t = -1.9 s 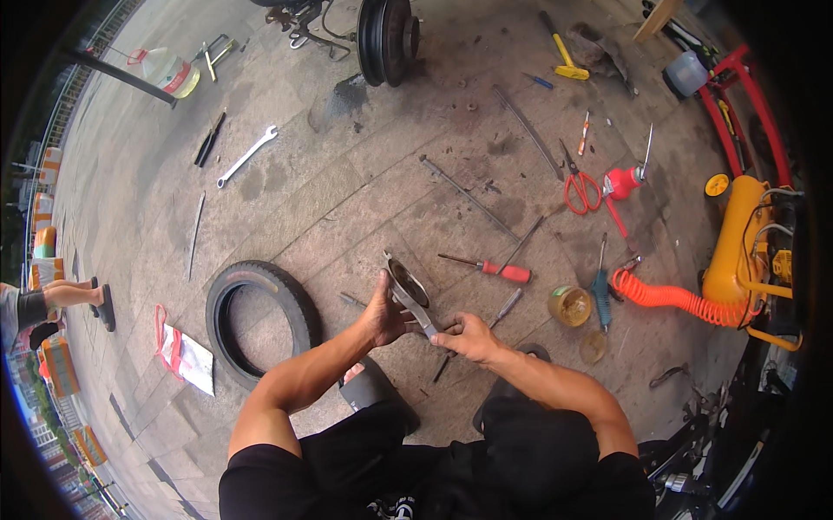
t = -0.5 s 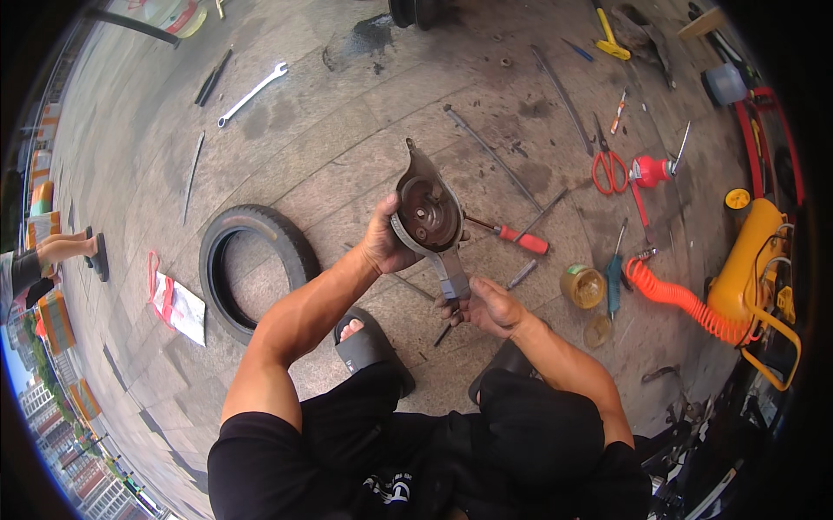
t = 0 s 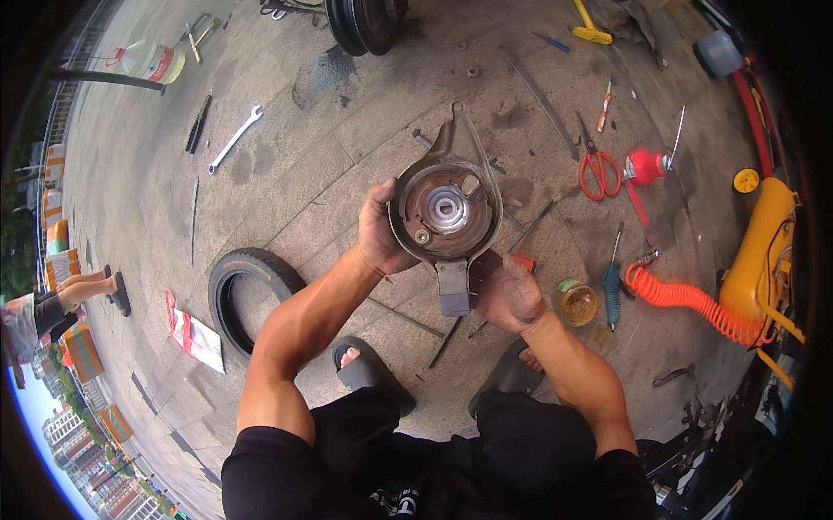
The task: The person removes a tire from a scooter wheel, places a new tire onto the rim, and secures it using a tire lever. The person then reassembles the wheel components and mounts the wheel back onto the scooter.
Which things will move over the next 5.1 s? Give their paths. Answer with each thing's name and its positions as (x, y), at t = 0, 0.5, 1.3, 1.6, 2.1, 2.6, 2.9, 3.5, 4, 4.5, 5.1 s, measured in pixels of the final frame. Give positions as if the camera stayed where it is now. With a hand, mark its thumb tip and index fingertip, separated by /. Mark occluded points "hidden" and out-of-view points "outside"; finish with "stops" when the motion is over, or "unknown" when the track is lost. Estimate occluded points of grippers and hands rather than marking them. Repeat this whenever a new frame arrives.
metal drum brake plate with arm: (445, 211) (510, 127) (508, 87) (513, 170) (497, 193) (508, 187) (491, 123) (437, 23) (436, 17) (413, 16) (409, 15)
black scooter wheel rim with hub motor: (366, 18) (366, 18) (366, 18) (366, 18) (344, 6) (337, 9) (338, 13) (361, 24) (382, 26) (379, 30) (369, 32)
left hand: (383, 177)/(448, 176) (433, 71)/(491, 92) (411, 130)/(424, 139) (338, 81)/(314, 70) outside outside (327, 2)/outside (358, 37)/outside (365, 36)/outside (366, 42)/outside (362, 49)/(324, 5)
right hand: (512, 250)/(457, 246) (611, 117)/(490, 104) (553, 85)/(527, 88) (548, 166)/(550, 183) (541, 185)/(546, 207) (541, 181)/(549, 206) (519, 113)/(529, 134) (442, 18)/(445, 29) (447, 10)/(439, 22) (399, 20)/(433, 20) (396, 21)/(427, 14)

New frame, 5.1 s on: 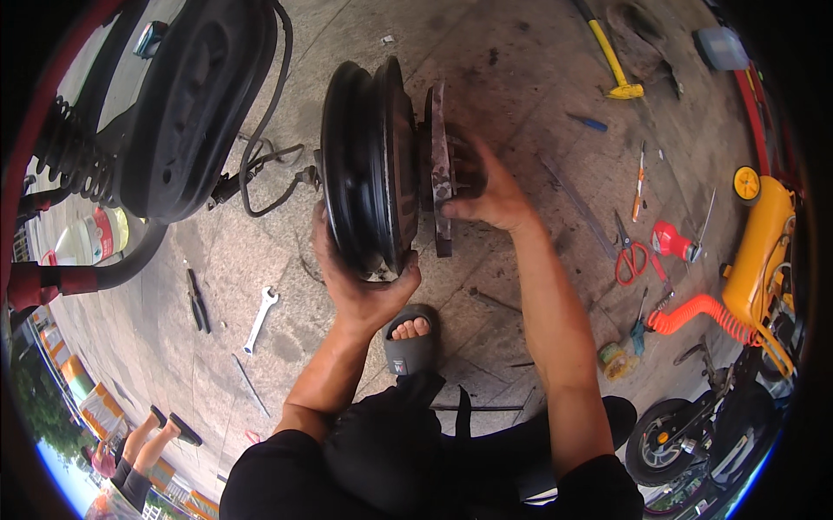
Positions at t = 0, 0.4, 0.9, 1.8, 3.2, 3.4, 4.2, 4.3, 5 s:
metal drum brake plate with arm: (440, 162) (439, 166) (444, 164) (431, 165) (483, 177) (479, 177) (478, 175) (476, 173) (427, 169)
left hand: (410, 262)/(323, 209) (409, 264)/(320, 215) (412, 268)/(328, 221) (410, 274)/(322, 234) (411, 268)/(313, 231) (408, 270)/(318, 233) (415, 276)/(322, 234) (415, 276)/(324, 232) (408, 274)/(313, 235)
right hand: (446, 213)/(449, 131) (449, 203)/(444, 130) (445, 207)/(441, 124) (436, 218)/(439, 123) (505, 197)/(476, 156) (510, 182)/(469, 153) (513, 183)/(466, 151) (508, 181)/(468, 150) (428, 221)/(437, 128)

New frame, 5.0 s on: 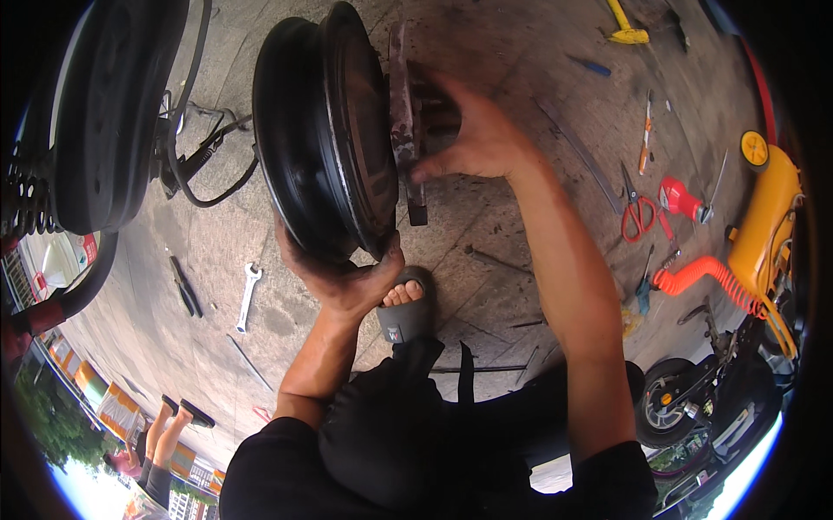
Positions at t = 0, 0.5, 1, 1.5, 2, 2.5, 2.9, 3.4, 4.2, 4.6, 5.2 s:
metal drum brake plate with arm: (405, 120) (405, 136) (408, 141) (411, 136) stops
left hand: (390, 240)/(274, 211) (386, 238)/(267, 218) (385, 240)/(274, 218) (394, 244)/(287, 207) (398, 239)/(288, 206) (403, 248)/(293, 214) (393, 240)/(287, 209) (391, 241)/(279, 219) stops
right hand: (409, 179)/(413, 72) (389, 141)/(399, 90) (400, 152)/(401, 84) (404, 127)/(404, 98) (400, 123)/(408, 103) (428, 186)/(414, 74) (417, 181)/(421, 77) (482, 110)/(499, 64) (513, 168)/(510, 141) (506, 164)/(513, 141) (505, 167)/(511, 138)

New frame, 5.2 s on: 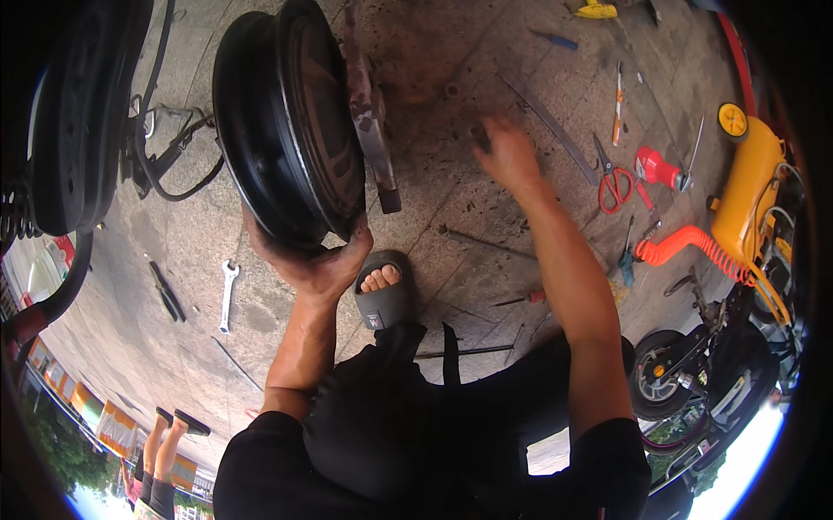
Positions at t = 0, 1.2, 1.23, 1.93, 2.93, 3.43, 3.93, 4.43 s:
black scooter wheel rim with hub motor: (290, 126) (296, 124) (296, 124) hidden (292, 123) (292, 121) (318, 117) (305, 124)
small metal axle nut: (476, 131) (431, 97) (431, 96) (429, 97) (432, 100) (419, 100) (430, 121) (436, 102)
left hand: (360, 220)/(244, 202) (369, 227)/(262, 198) (369, 226)/(261, 198) unknown
right hand: (475, 146)/(480, 116) (435, 110)/(433, 80) (435, 110)/(433, 80) (432, 115)/(433, 84) (439, 110)/(438, 91) (414, 113)/(410, 90) (459, 125)/(444, 110) (448, 108)/(439, 94)

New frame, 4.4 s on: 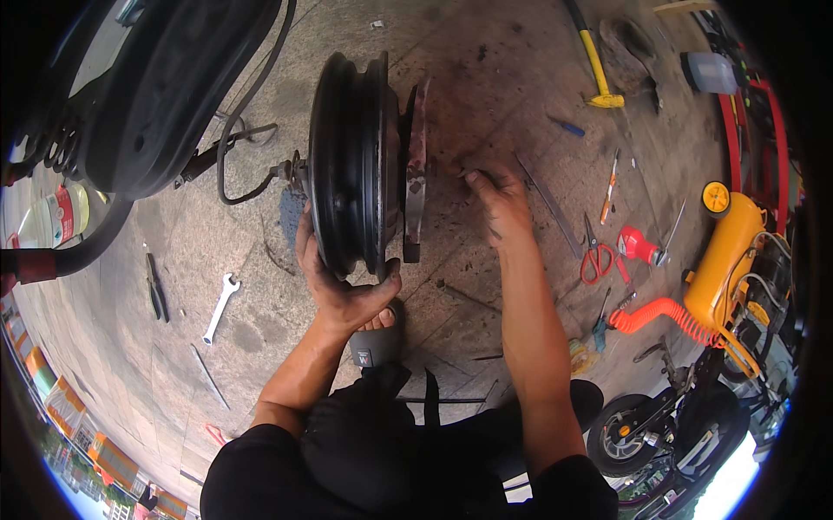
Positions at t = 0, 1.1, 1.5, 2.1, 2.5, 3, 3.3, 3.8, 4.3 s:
metal drum brake plate with arm: (416, 166) (416, 170) (424, 170) (381, 221) (353, 229) (350, 209) (346, 208) (337, 218) (311, 251)
black scooter wheel rim with hub motor: (354, 165) (356, 167) (367, 168) (348, 179) (338, 177) (308, 212) (303, 208) (311, 210) (307, 222)
small metal axle nut: (466, 172) (463, 169) (469, 173) (420, 239) (494, 200) hidden hidden hidden hidden
left hand: (390, 267)/(314, 228) (391, 268)/(315, 226) (385, 267)/(317, 214) (293, 260)/(270, 184) (259, 235)/(235, 160) (282, 244)/(271, 221) (338, 241)/(298, 222) (406, 220)/(393, 199) (337, 258)/(339, 249)
right hand: (469, 176)/(463, 162) (462, 180)/(464, 157) (463, 182)/(459, 164) (428, 242)/(418, 224) (496, 201)/(486, 189) (379, 190)/(386, 114) (366, 199)/(351, 124) (361, 224)/(378, 136) (354, 241)/(388, 155)

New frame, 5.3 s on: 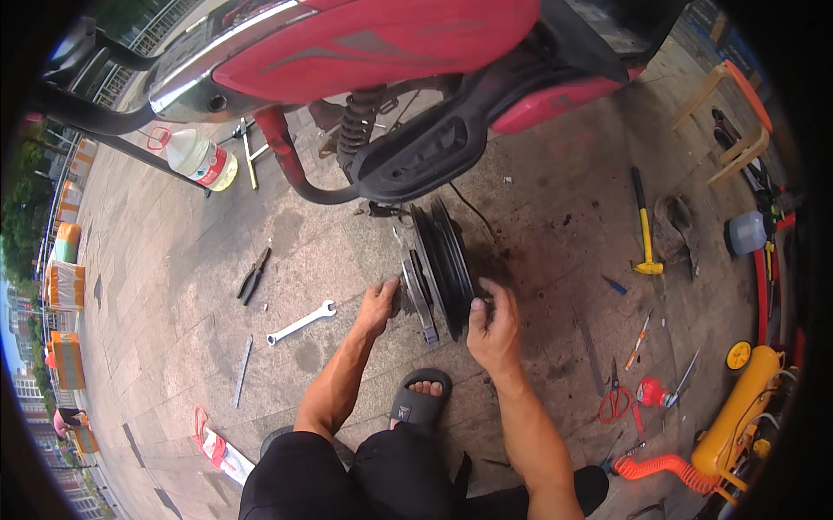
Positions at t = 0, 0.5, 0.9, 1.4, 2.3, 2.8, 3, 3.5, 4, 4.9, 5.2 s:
small metal axle nut: hidden (468, 324) (384, 304) (390, 282) (395, 284) (404, 280) (399, 280) (409, 278) (408, 277) (407, 275) hidden
small metal axle nut: hidden (531, 295) (531, 295) hidden hidden hidden hidden hidden hidden (398, 333) (384, 275)
left hand: (394, 277)/(401, 291) (413, 324)/(419, 314) (380, 299)/(385, 299) (384, 278)/(393, 277) (387, 277)/(396, 285) (398, 273)/(404, 282) (390, 273)/(400, 284) (404, 277)/(406, 276) (389, 276)/(393, 276) (399, 330)/(405, 329) (382, 270)/(387, 270)
right hand: (478, 301)/(487, 282) (476, 326)/(480, 303) (443, 328)/(476, 279) (450, 320)/(462, 280) (454, 331)/(466, 294) (457, 332)/(469, 294) (456, 332)/(469, 295) (453, 330)/(466, 294) (494, 317)/(514, 292) (445, 354)/(462, 324) (445, 306)/(479, 268)

